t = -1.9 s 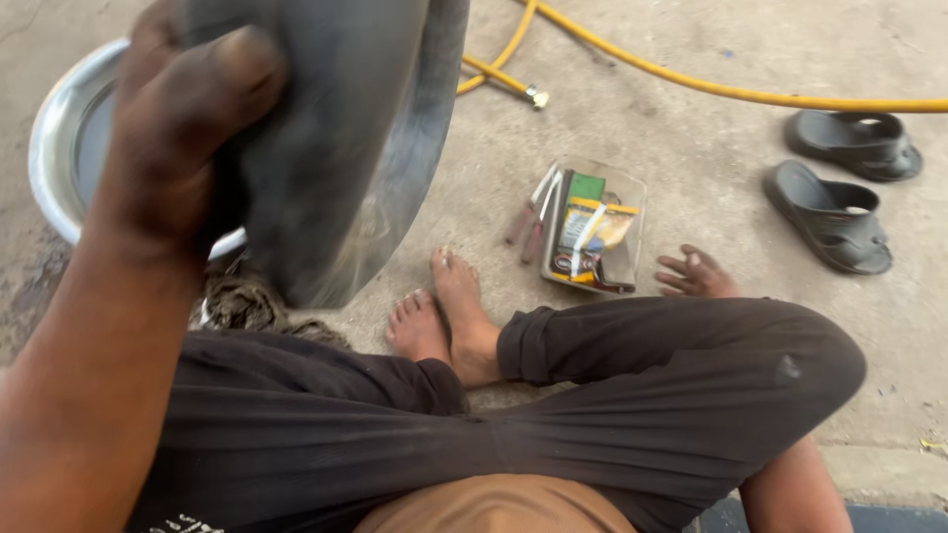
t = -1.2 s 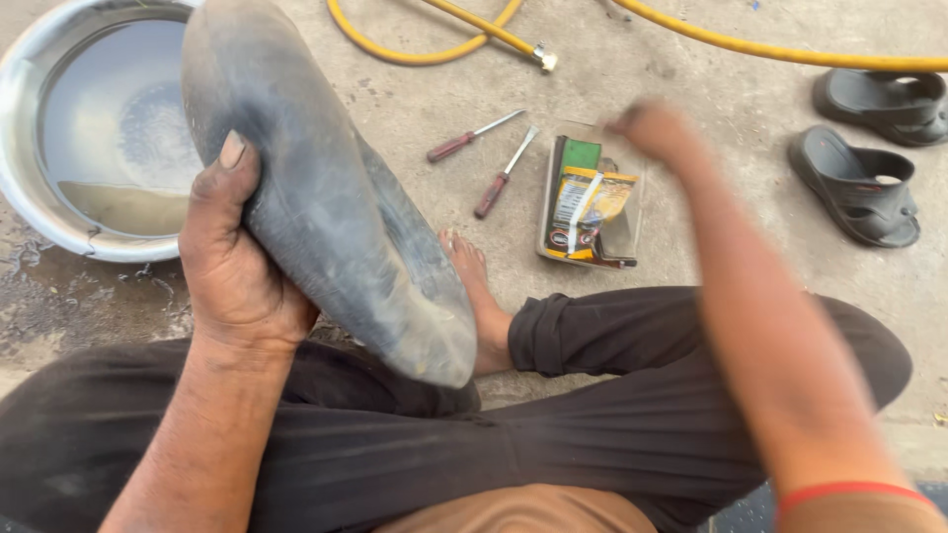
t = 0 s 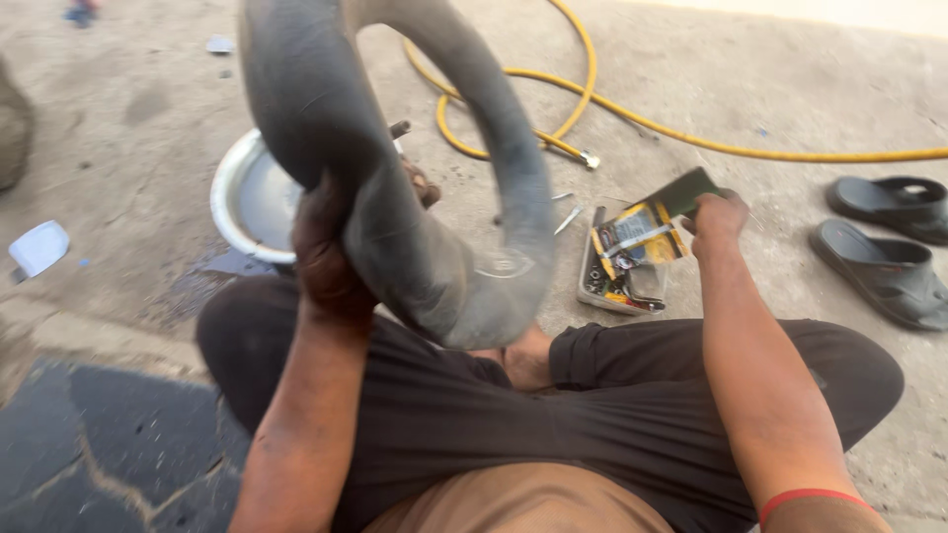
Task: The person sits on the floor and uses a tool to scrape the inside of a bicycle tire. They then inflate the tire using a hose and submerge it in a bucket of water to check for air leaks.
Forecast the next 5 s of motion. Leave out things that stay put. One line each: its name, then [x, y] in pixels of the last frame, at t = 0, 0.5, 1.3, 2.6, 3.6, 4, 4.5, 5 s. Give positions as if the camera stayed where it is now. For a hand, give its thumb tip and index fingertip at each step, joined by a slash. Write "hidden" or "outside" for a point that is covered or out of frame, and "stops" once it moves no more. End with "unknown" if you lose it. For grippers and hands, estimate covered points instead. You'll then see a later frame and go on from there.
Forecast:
grey rubber inner tube: [388, 200] [377, 364] [418, 253] [412, 256] [400, 259] [402, 278] [392, 271] [396, 274]
green-backed sandpaper strip: [677, 197] [753, 226] [746, 203] [641, 187] [610, 206] [572, 206] [565, 199] [558, 191]
yellow patch packet: [638, 238] [651, 237] [651, 237] [694, 211] [604, 238] [606, 225] stops
left hand: [334, 168]/[392, 151] [272, 229]/[339, 223] [370, 175]/[409, 169] [378, 231]/[412, 235] [364, 235]/[405, 221] [368, 242]/[391, 248] [362, 235]/[385, 243] [358, 241]/[385, 243]
right hand: [698, 188]/[703, 177] [780, 134]/[786, 120] [763, 217]/[771, 207] [681, 228]/[711, 204] [633, 214]/[651, 241] [620, 221]/[639, 251] [630, 223]/[631, 245] [621, 217]/[632, 250]

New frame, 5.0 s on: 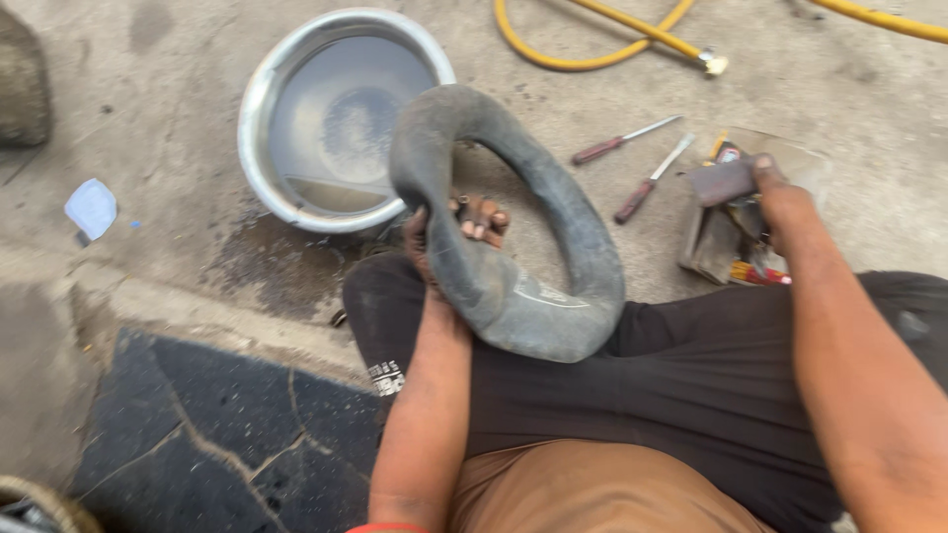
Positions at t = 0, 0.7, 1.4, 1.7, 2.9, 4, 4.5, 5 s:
grey rubber inner tube: [467, 252] [446, 237] [441, 235] [449, 235] [459, 238] stops
green-backed sandpaper strip: [729, 181] [845, 166] [845, 166] [745, 167] hidden [799, 224] stops
yellow patch packet: [726, 154] [726, 154] [726, 154] [661, 192] hidden [752, 179] stops
clear plastic tool box: [747, 218] [747, 218] [709, 209] [713, 201] stops
left hand: [420, 212]/[452, 213] [403, 208]/[444, 203] [395, 209]/[442, 196] [404, 203]/[451, 192] [411, 203]/[458, 193] [405, 207]/[456, 193] [405, 205]/[454, 193] [412, 200]/[460, 190]
right hand: [756, 147]/[759, 186] [854, 173]/[867, 157] [755, 139]/[756, 120] [687, 165]/[696, 142] [716, 214]/[730, 192] [717, 223]/[711, 226] [738, 207]/[718, 194] [696, 237]/[706, 242]

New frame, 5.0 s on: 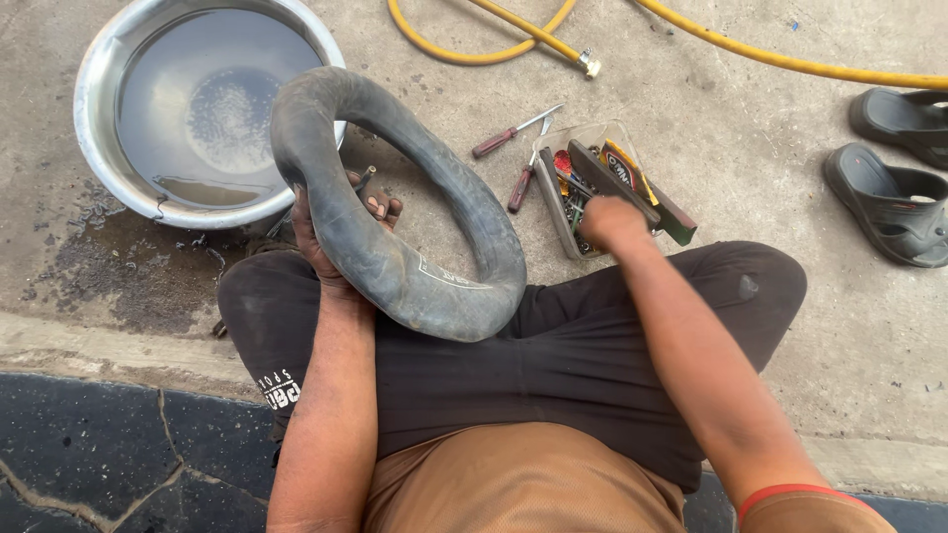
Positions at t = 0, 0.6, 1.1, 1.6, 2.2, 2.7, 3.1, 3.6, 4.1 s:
grey rubber inner tube: [353, 230] [359, 236] [364, 233] [366, 236] [369, 238] [374, 233] [369, 237] [344, 228] [360, 204]
left hand: [295, 192]/[350, 181] [292, 188]/[353, 180] [294, 188]/[354, 175] [294, 187]/[352, 176] [296, 183]/[358, 175] [301, 181]/[362, 172] [302, 186]/[351, 168] [282, 194]/[345, 180] [285, 173]/[338, 166]
right hand: [584, 226]/[593, 230] [581, 222]/[579, 218] [579, 217]/[578, 217] [584, 219]/[581, 221] [584, 217]/[583, 216] [584, 217]/[584, 215] [584, 224]/[588, 218] [605, 214]/[595, 218] [557, 219]/[557, 219]

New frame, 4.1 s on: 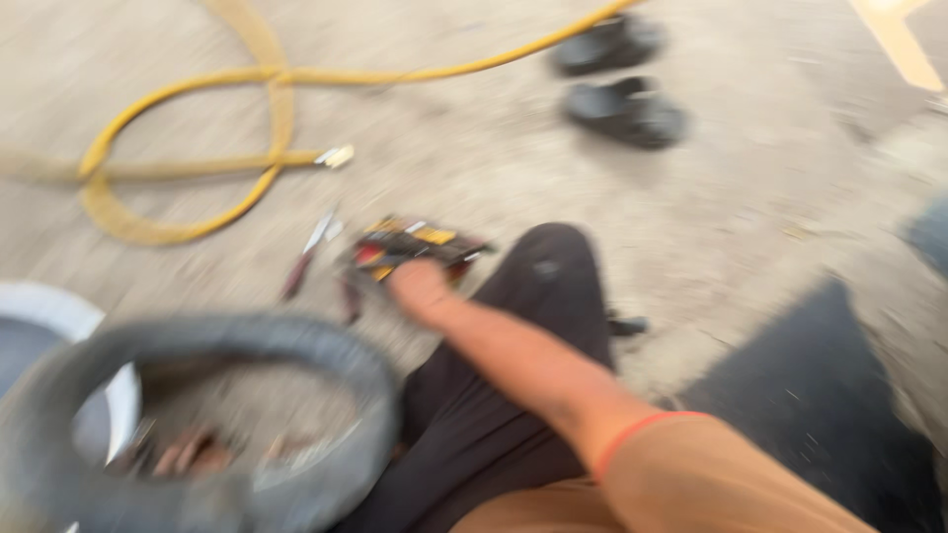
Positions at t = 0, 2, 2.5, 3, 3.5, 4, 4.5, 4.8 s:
grey rubber inner tube: [200, 422] hidden [174, 364] [248, 404] [268, 401] [233, 444] [233, 442] [237, 433]
right hand: [404, 287]/[405, 286] [270, 387]/[260, 375] [253, 360]/[250, 349] [241, 371]/[242, 364] [245, 368]/[231, 359] [254, 368]/[249, 359] [260, 428]/[247, 428] [251, 433]/[240, 431]

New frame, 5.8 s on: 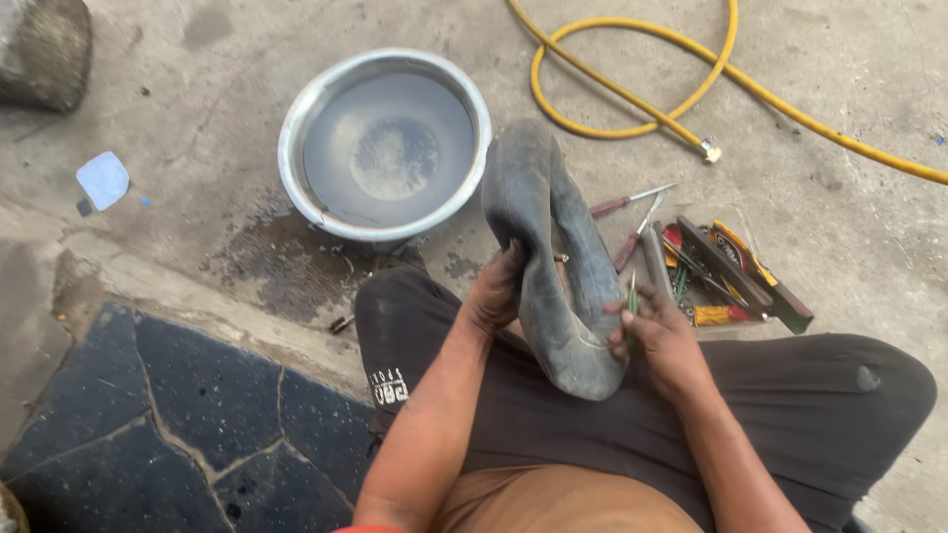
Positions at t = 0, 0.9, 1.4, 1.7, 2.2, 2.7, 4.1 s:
green-handled valve tool: [633, 296] [611, 266] [611, 263] [610, 264] [610, 264] [607, 264] [602, 261]
right hand: [626, 314]/[630, 283] [618, 278]/[623, 262] [619, 276]/[623, 260] [617, 277]/[618, 260] [619, 278]/[620, 262] [619, 277]/[618, 263] [620, 276]/[611, 259]

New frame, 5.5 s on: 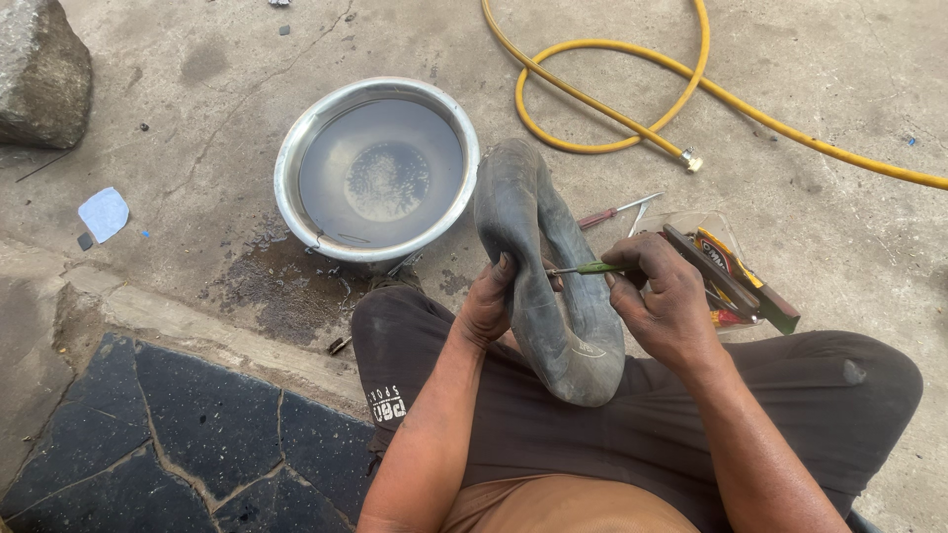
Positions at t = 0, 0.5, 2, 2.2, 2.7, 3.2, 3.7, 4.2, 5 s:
left hand: [502, 258]/[548, 272] [502, 258]/[547, 273] [504, 256]/[558, 253] [506, 255]/[558, 255] [504, 256]/[558, 258] stops
right hand: [609, 279]/[609, 260] [604, 280]/[601, 264] [626, 257]/[637, 260] [619, 257]/[621, 244] [619, 258]/[626, 236] [619, 253]/[619, 251] [616, 259]/[620, 254] [625, 264]/[621, 244] [618, 262]/[619, 255]

